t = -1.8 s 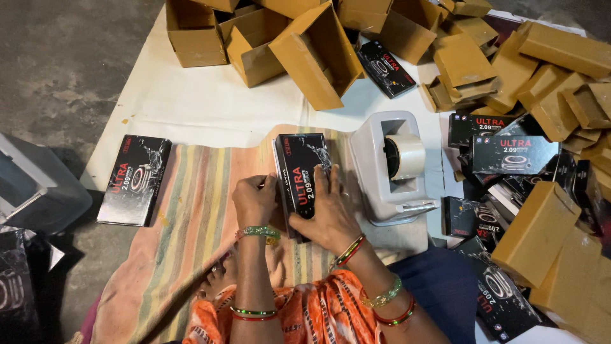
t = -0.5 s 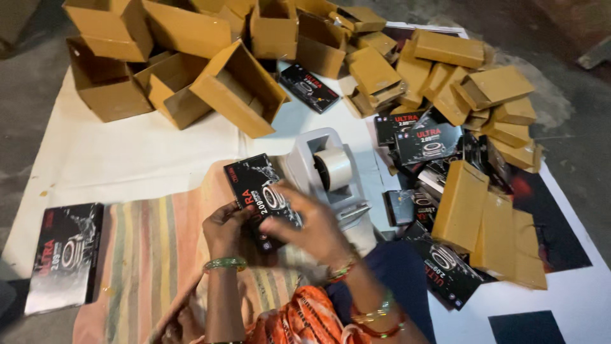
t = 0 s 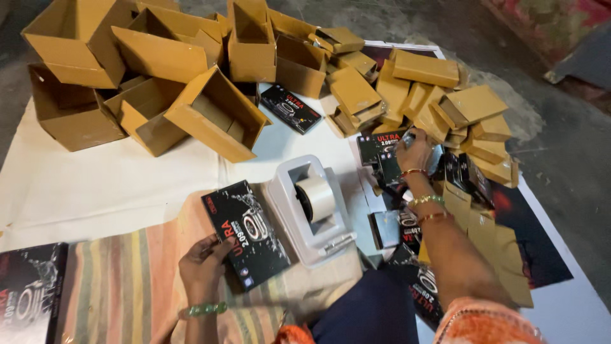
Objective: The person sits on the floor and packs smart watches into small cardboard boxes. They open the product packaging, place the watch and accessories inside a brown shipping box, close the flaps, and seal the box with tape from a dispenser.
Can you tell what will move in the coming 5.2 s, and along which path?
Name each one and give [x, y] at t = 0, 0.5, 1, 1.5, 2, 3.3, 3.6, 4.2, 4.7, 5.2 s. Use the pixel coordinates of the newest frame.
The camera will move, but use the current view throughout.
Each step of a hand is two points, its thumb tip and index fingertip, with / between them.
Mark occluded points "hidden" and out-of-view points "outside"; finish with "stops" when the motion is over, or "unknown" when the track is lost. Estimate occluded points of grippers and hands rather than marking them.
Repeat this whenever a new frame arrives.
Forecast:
black ULTRA smart watch box: [245, 235] [246, 236] [241, 241] [232, 214] [242, 227] [251, 322] [244, 333] [246, 320] [238, 333] [229, 306]
flat brown cardboard shipping box: [432, 115] [428, 107] [373, 84] [145, 271] [103, 290] [126, 262] [120, 262] [98, 275] [104, 272] [158, 274]
left hand: [230, 240]/[222, 236] [229, 245]/[220, 243] [224, 247]/[215, 245] [127, 279]/[159, 238] [86, 283]/[112, 242] [104, 264]/[128, 226] [93, 270]/[115, 232] [86, 275]/[107, 241] [88, 281]/[108, 244] [134, 269]/[185, 218]
right hand: [400, 142]/[413, 131] [421, 131]/[430, 114] [428, 104]/[433, 95] [256, 266]/[257, 247] [237, 280]/[273, 233] outside/[302, 292] outside/[294, 305] outside/[299, 320] outside/[294, 312] outside/[264, 275]

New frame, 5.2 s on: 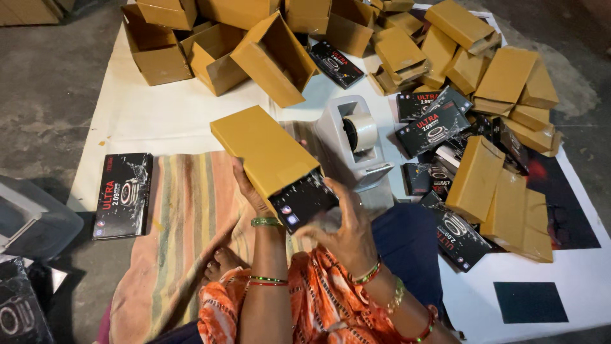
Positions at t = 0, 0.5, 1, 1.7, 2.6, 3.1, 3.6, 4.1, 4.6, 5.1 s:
black ULTRA smart watch box: [301, 199] [302, 189] [351, 151] [308, 131] hidden hidden hidden hidden hidden hidden
flat brown cardboard shipping box: [264, 151] [275, 155] [312, 152] [301, 144] [297, 158] stops
left hand: [229, 164]/[265, 135] [247, 161]/[262, 153] [308, 162]/[257, 121] [328, 153]/[281, 113] [286, 128]/[268, 118] [286, 136]/[277, 114] [293, 143]/[279, 126] [293, 144]/[278, 127] [295, 134]/[286, 127] [296, 135]/[285, 128]
right hand: [298, 233]/[330, 179] [309, 184]/[322, 158] [344, 138]/[341, 114] [334, 120]/[320, 103] [309, 138]/[302, 116] [300, 155]/[299, 122] [300, 153]/[286, 127] [301, 138]/[291, 124] [340, 133]/[337, 114] [375, 158]/[370, 162]

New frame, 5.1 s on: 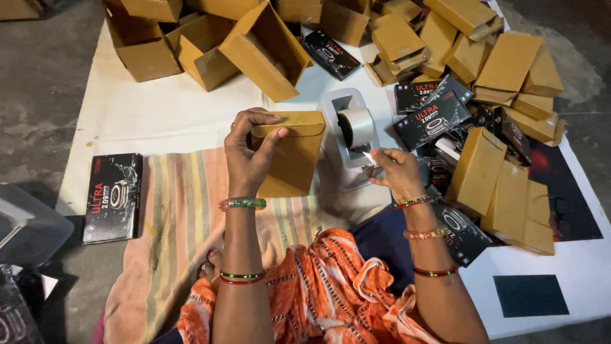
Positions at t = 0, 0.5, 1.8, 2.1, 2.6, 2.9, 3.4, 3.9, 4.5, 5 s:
left hand: [287, 131]/[276, 123] [285, 129]/[275, 121] [284, 132]/[274, 122] [284, 130]/[275, 121] [285, 133]/[276, 123] [282, 133]/[277, 121] [280, 134]/[278, 122] [297, 148]/[279, 129] [294, 144]/[279, 129] [291, 152]/[278, 132]
right hand: [374, 149]/[369, 154] [385, 169]/[384, 173] [377, 176]/[380, 180] [378, 176]/[380, 178] [395, 172]/[398, 167] [333, 155]/[336, 151] [289, 137]/[300, 136] [292, 141]/[325, 110] [305, 138]/[298, 124] [298, 161]/[307, 115]

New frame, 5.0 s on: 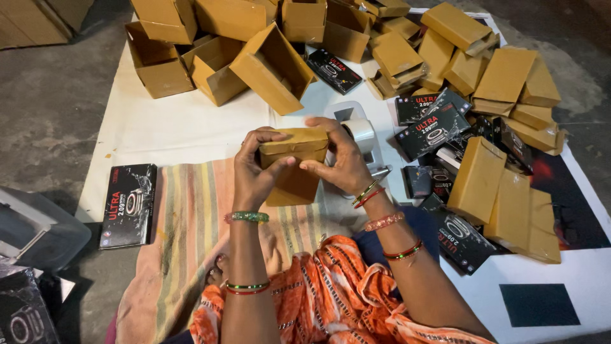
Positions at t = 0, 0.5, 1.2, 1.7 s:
flat brown cardboard shipping box: [294, 165] [289, 151] [272, 159] [266, 172]
left hand: [295, 160]/[283, 141] [280, 162]/[259, 133] [240, 177]/[219, 184] [247, 174]/[212, 181]
right hand: [302, 167]/[309, 124] [305, 166]/[309, 141] [262, 196]/[253, 172] [272, 143]/[283, 116]

